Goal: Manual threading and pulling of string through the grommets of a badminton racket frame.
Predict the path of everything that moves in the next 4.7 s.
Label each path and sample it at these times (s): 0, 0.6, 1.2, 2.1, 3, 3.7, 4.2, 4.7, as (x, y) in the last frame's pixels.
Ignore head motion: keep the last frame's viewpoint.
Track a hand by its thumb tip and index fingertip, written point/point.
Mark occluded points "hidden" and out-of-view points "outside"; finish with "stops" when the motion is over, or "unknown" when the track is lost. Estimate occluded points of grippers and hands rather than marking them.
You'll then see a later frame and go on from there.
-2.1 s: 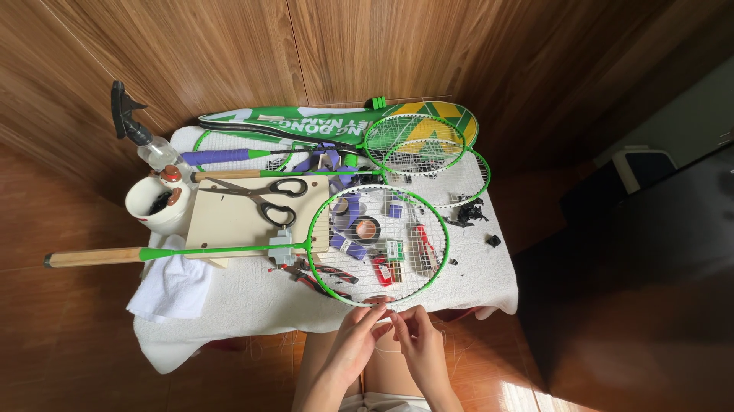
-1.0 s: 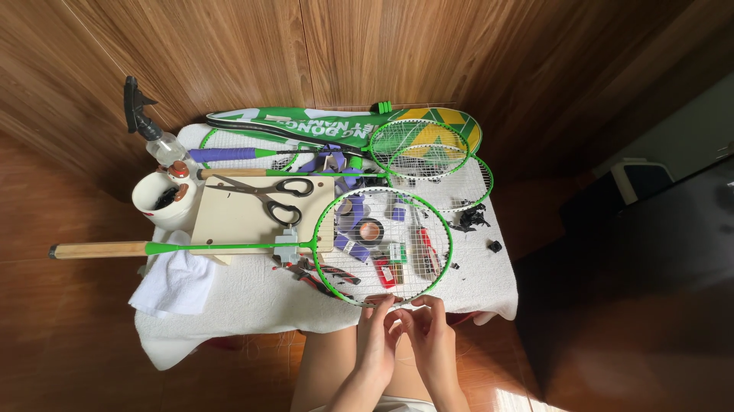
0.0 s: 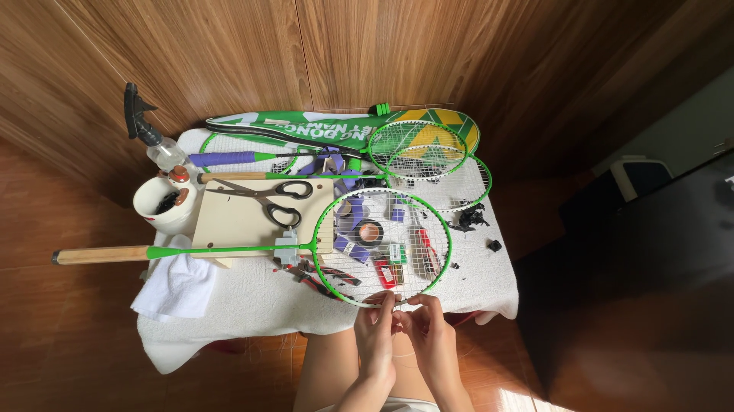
thin white racket string: (397, 309) (391, 299) (387, 303) (390, 298) (386, 295) (382, 286) stops
left hand: (388, 296)/(390, 295) (386, 306)/(389, 292) (386, 308)/(377, 283) (385, 306)/(382, 283) (371, 298)/(376, 277) (373, 297)/(377, 279) (370, 295)/(375, 273) (366, 295)/(374, 272)
right hand: (401, 315)/(413, 302) (397, 299)/(392, 285) (395, 294)/(391, 284) (393, 298)/(393, 284) (397, 301)/(387, 276) (381, 283)/(376, 274) (385, 281)/(384, 269) (397, 291)/(381, 269)

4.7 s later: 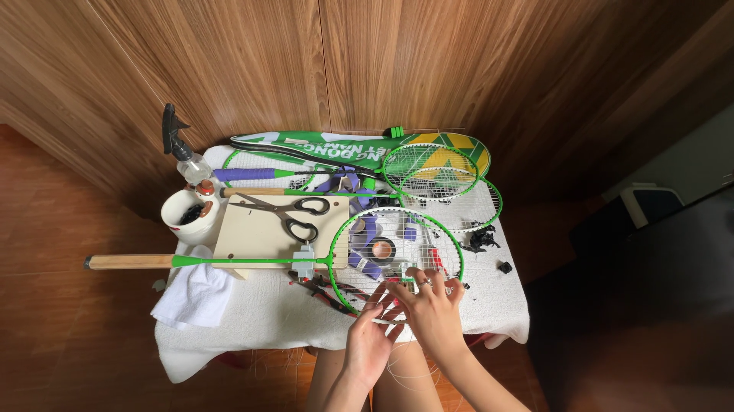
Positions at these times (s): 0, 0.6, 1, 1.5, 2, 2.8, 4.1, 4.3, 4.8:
thin white racket string: (393, 298) (389, 291) (397, 281) (390, 287) (390, 285) (391, 276) (389, 276) (389, 276) (386, 266)
left hand: (377, 306)/(385, 284) (378, 302)/(384, 282) (376, 300)/(386, 281) (369, 296)/(382, 280) (369, 295)/(382, 278) (371, 289)/(384, 272) (361, 287)/(379, 268) stops
right hand: (407, 303)/(391, 280) (402, 288)/(384, 271) (399, 268)/(397, 256) (394, 284)/(396, 274) (394, 284)/(394, 272) (389, 268)/(383, 266) (394, 276)/(389, 261) (394, 276)/(389, 261) (383, 261)/(389, 252)

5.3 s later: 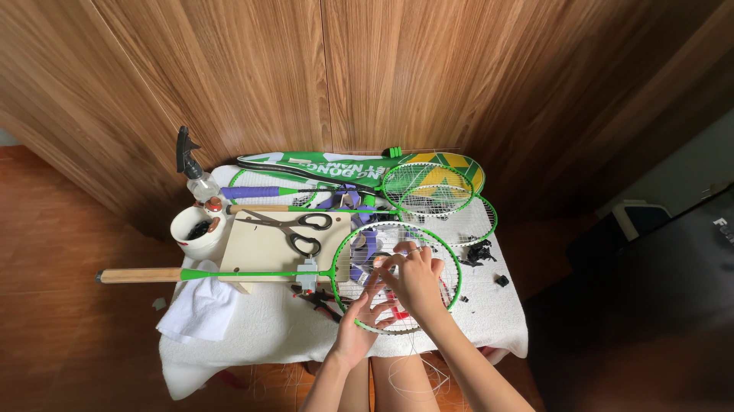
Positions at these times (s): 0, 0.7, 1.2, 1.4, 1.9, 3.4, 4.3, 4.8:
thin white racket string: (383, 276) (382, 277) (402, 273) (389, 275) (387, 277) (389, 275) (391, 270) (385, 270)
left hand: (363, 295)/(380, 277) (359, 298)/(378, 275) (336, 299)/(366, 282) (345, 289)/(375, 275) (340, 282)/(372, 269) (332, 283)/(362, 268) (334, 280)/(369, 262) (332, 280)/(360, 261)
right hand: (380, 273)/(385, 269) (381, 280)/(375, 269) (402, 265)/(412, 254) (388, 275)/(394, 265) (392, 276)/(387, 265) (394, 282)/(392, 266) (392, 272)/(393, 262) (380, 269)/(385, 263)

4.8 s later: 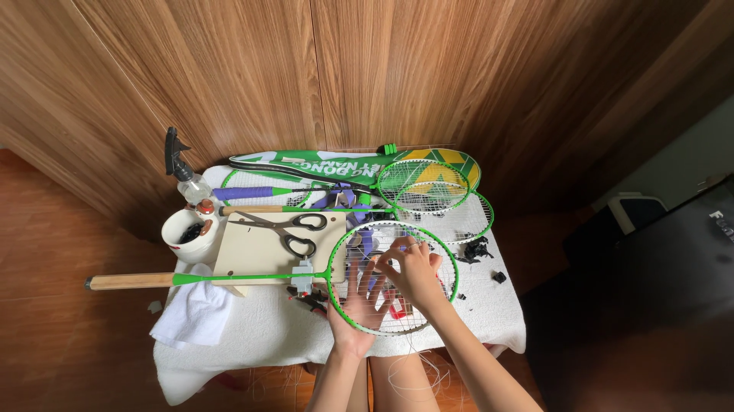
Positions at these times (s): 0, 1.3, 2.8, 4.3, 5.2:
thin white racket string: (382, 269) (386, 265) (385, 254) (380, 261) (382, 261)
left hand: (329, 280)/(357, 260) (332, 273)/(376, 258) (330, 266)/(374, 250) stops
right hand: (377, 268)/(383, 262) (390, 265)/(386, 252) (385, 253)/(388, 248) (392, 271)/(379, 248) (394, 273)/(379, 245)

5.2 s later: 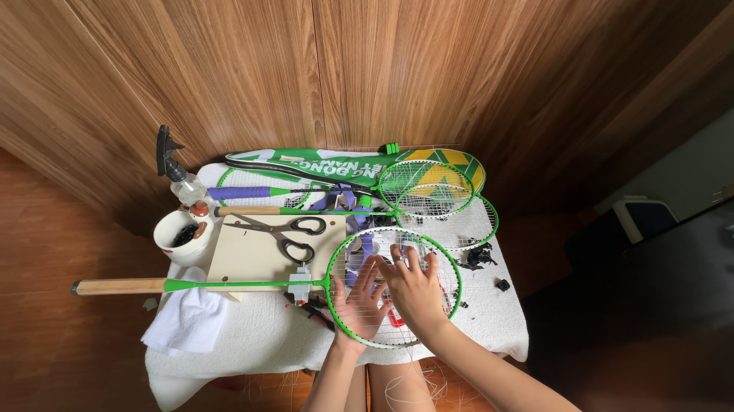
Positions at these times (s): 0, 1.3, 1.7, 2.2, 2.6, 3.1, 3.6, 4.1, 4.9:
thin white racket string: (383, 270) (385, 262) (377, 257) (376, 252) (401, 242) (394, 251) (393, 251) (385, 245) (392, 234)
left hand: (333, 277)/(371, 260) (332, 276)/(359, 259) (331, 276)/(359, 256) (333, 275)/(361, 255) (333, 265)/(378, 249) (339, 262)/(384, 250) (341, 257)/(385, 245) stops
right hand: (395, 282)/(380, 254) (391, 267)/(389, 256) (373, 256)/(376, 249) (374, 251)/(376, 243) (403, 229)/(400, 226) (394, 250)/(400, 243) (393, 251)/(400, 244) (385, 246)/(384, 238) (397, 223)/(391, 220)

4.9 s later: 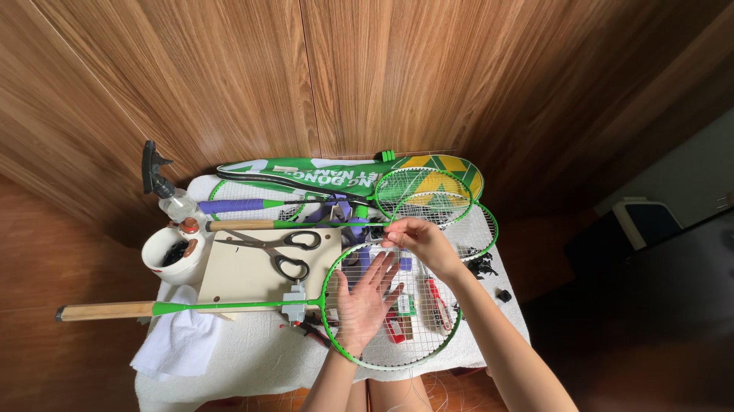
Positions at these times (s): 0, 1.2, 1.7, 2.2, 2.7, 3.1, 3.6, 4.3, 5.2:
thin white racket string: (389, 245) (395, 255) (393, 253) (388, 244) (408, 232) (415, 234) (398, 245) (406, 247) (399, 239)
left hand: (334, 267)/(383, 252) (337, 264)/(385, 249) (346, 258)/(386, 246) (341, 258)/(387, 246) (351, 287)/(377, 280) (321, 343)/(342, 340) (285, 274)/(293, 281) (312, 259)/(304, 258) (314, 261)/(307, 262)
right hand: (393, 233)/(387, 230) (397, 257)/(400, 249) (396, 258)/(398, 252) (388, 242)/(388, 236) (415, 205)/(416, 208) (456, 184)/(453, 184) (399, 246)/(402, 243) (401, 247)/(408, 245) (394, 234)/(401, 232)

